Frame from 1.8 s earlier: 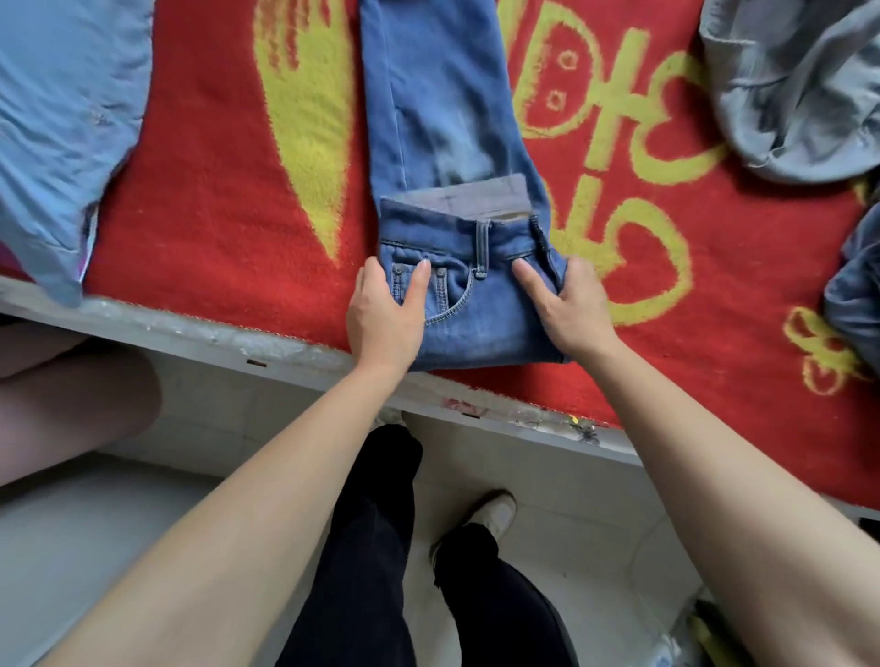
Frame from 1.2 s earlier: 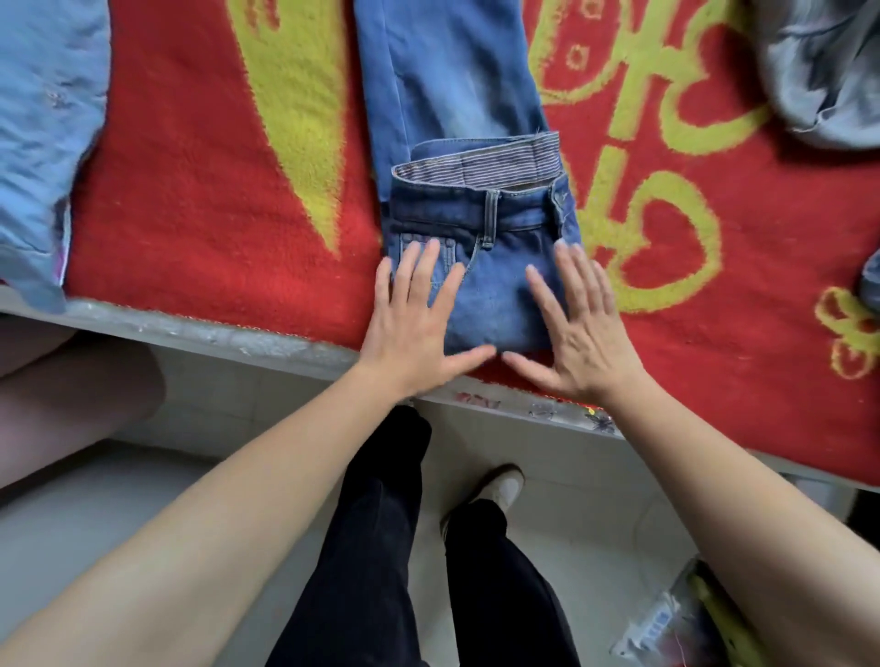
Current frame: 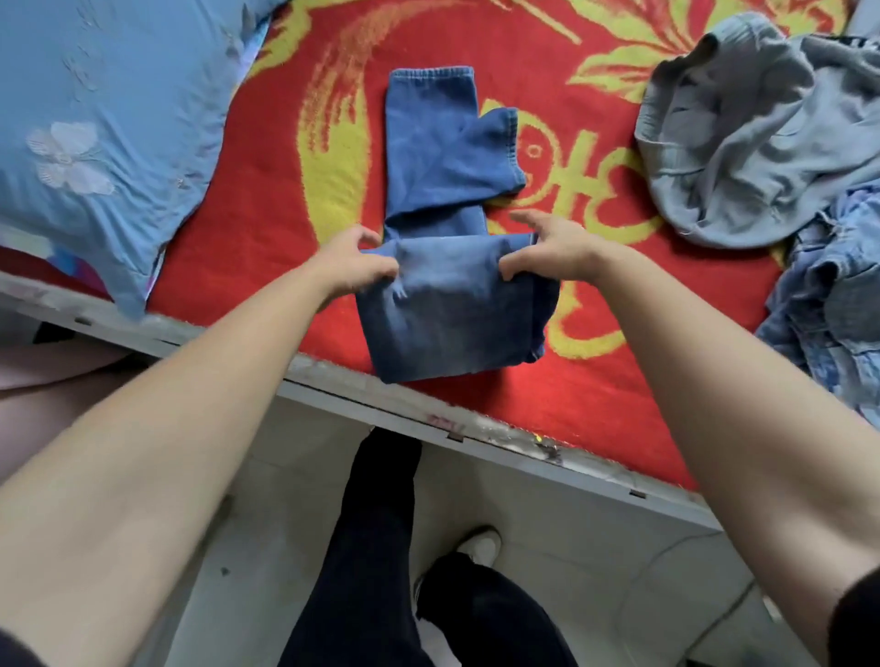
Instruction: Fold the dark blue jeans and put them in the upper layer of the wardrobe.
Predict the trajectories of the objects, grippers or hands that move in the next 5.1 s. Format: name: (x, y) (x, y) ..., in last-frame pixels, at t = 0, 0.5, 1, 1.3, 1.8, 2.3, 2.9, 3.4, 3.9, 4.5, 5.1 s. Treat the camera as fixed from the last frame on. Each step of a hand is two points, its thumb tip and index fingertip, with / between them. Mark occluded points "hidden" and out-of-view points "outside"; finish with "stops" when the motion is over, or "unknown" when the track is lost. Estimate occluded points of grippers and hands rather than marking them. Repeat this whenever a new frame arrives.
dark blue jeans: (451, 254) (443, 227) (452, 208) (450, 210) (448, 225) (447, 220) (456, 233) (456, 253) (458, 250) (456, 275) outside
left hand: (396, 271)/(385, 249) (408, 267)/(394, 229) (416, 193)/(402, 182) (452, 195)/(426, 167) (397, 132)/(389, 148) (419, 97)/(416, 101) (415, 243)/(431, 225) (433, 284)/(425, 286) (446, 228)/(435, 202) (435, 255)/(415, 229) outside
right hand: (500, 268)/(506, 219) (453, 263)/(469, 227) (506, 148)/(535, 155) (476, 121)/(482, 120) (463, 124)/(483, 135) (459, 114)/(465, 114) (508, 239)/(502, 220) (490, 263)/(508, 278) (484, 244)/(486, 226) (475, 253)/(484, 225) outside

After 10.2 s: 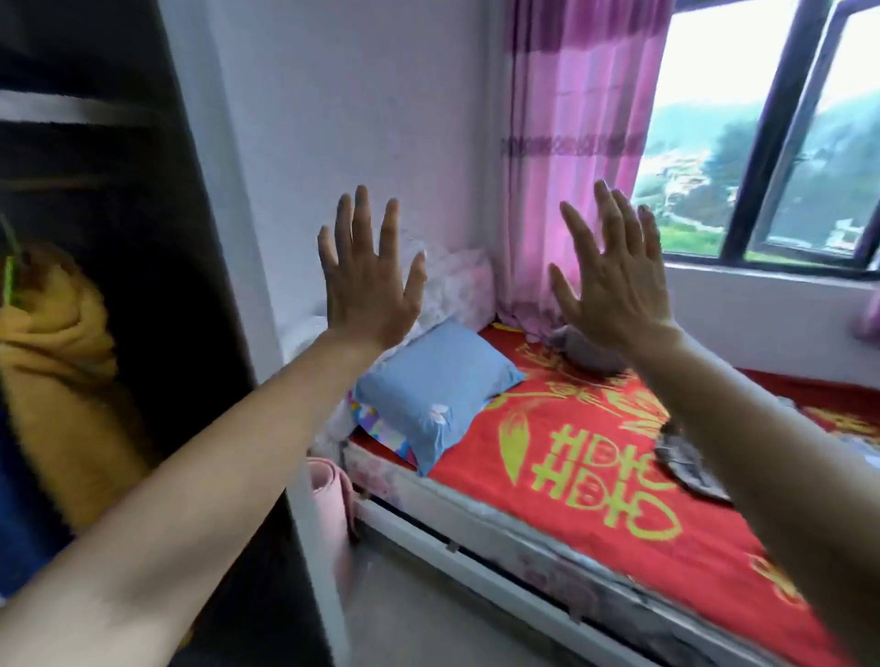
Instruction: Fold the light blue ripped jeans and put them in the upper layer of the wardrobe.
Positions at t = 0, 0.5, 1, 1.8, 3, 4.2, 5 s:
light blue ripped jeans: (853, 451) (853, 451) (853, 451) (853, 451) (824, 489) (711, 358) (628, 372)
left hand: (418, 253)/(390, 206) (698, 345)/(674, 310) (740, 344)/(730, 318) (817, 500)/(812, 472) (729, 506)/(735, 491) (687, 240)/(676, 236) (578, 290)/(582, 290)
right hand: (558, 265)/(574, 203) (831, 389)/(862, 341) (854, 394)/(877, 359) outside outside (813, 249)/(828, 249) (690, 290)/(680, 286)

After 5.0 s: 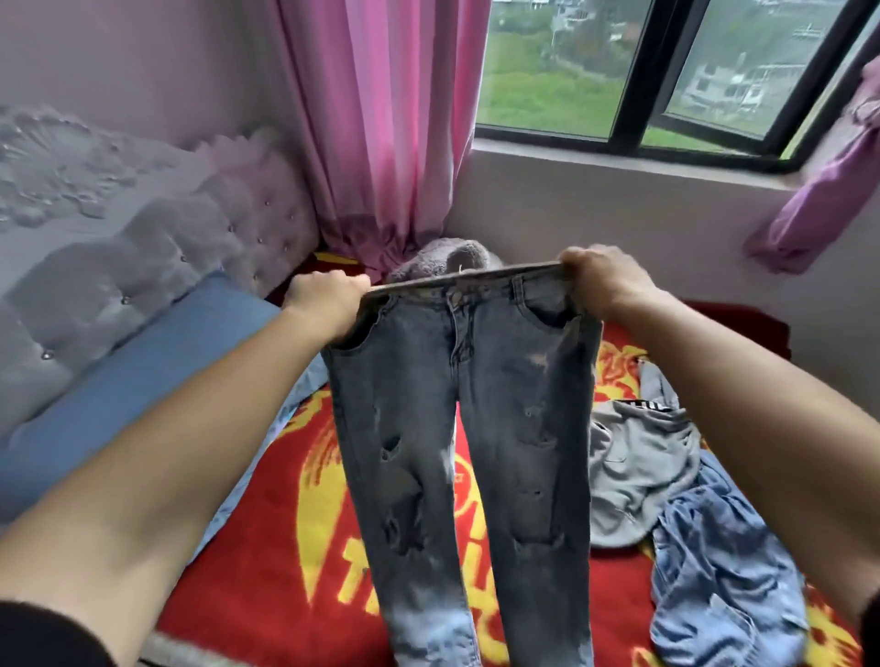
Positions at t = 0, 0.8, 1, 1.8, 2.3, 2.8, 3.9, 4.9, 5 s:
light blue ripped jeans: (463, 447) (453, 334) (447, 448) (457, 570) (458, 562) (457, 577) (402, 562) (415, 585) (416, 578)
left hand: (343, 296)/(356, 291) (334, 325)/(343, 315) (356, 498)/(367, 485) outside (511, 656)/(510, 659) (567, 666)/(554, 662) outside outside outside
right hand: (578, 283)/(558, 269) (577, 312)/(563, 295) (557, 469)/(540, 453) outside (560, 575)/(565, 572) (545, 547)/(542, 544) (349, 575)/(347, 569) outside (444, 666)/outside

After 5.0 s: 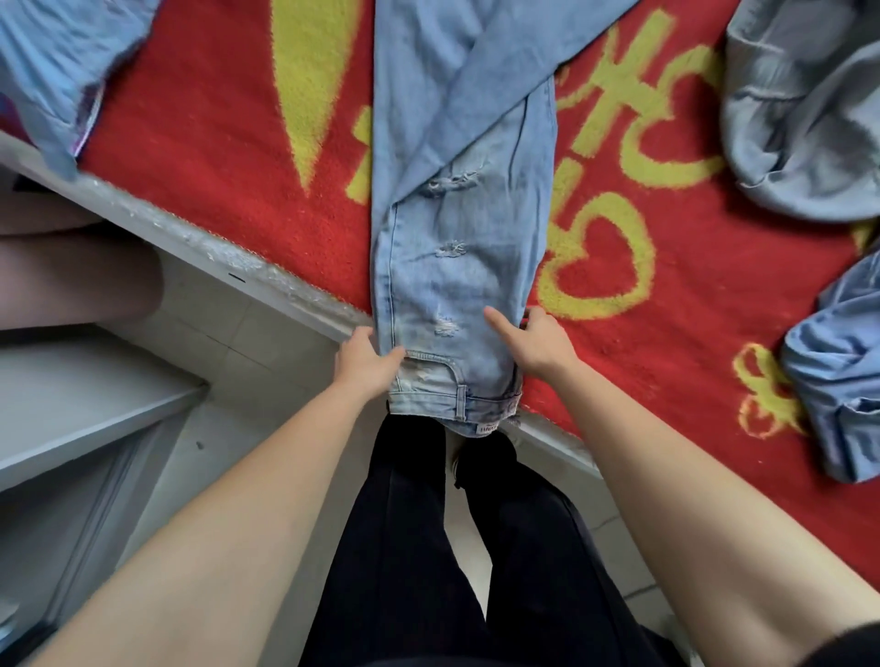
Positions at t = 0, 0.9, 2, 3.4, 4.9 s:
light blue ripped jeans: (467, 193) (469, 115) (454, 110) (472, 264) (487, 141)
left hand: (402, 345)/(376, 336) (433, 50)/(435, 42) (394, 116)/(372, 124) (405, 418)/(405, 401) (392, 242)/(394, 215)
right hand: (487, 308)/(516, 320) outside (488, 52)/(549, 30) (546, 404)/(554, 388) (554, 243)/(550, 170)

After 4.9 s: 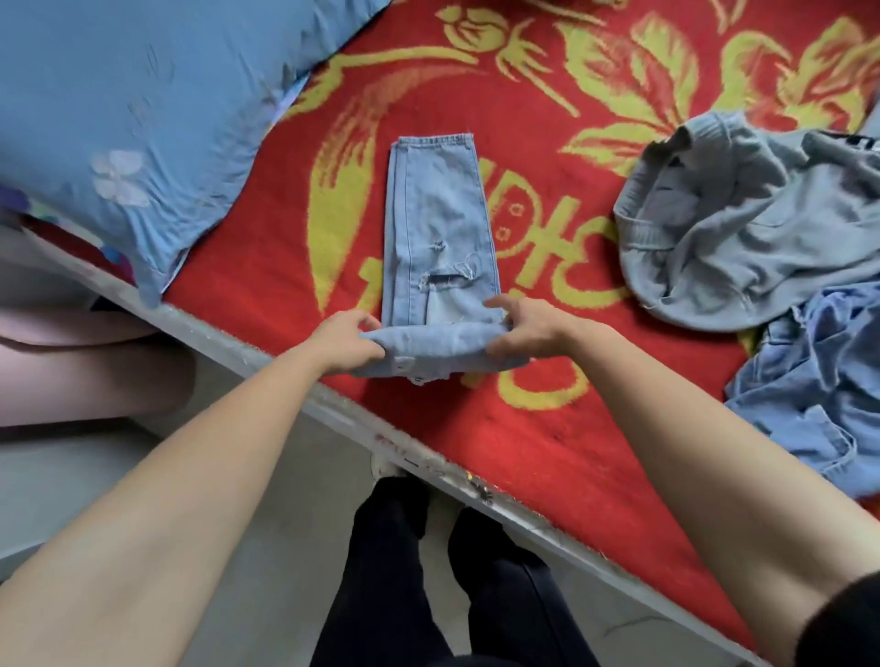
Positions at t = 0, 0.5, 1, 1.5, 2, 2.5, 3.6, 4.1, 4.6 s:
light blue ripped jeans: (440, 289) (429, 247) (431, 252) (429, 288) (434, 290) (422, 327) (426, 335) (319, 33) hidden
left hand: (377, 353)/(380, 334) (411, 330)/(405, 279) (392, 333)/(408, 285) (412, 294)/(397, 297) (418, 210)/(418, 203) (377, 338)/(392, 337) (399, 303)/(407, 297) (259, 70)/outside unknown
right hand: (483, 354)/(486, 304) (478, 332)/(456, 277) (477, 333)/(456, 286) (457, 267)/(469, 268) (464, 208)/(466, 208) (475, 347)/(461, 339) (452, 309)/(451, 283) (394, 48)/outside unknown

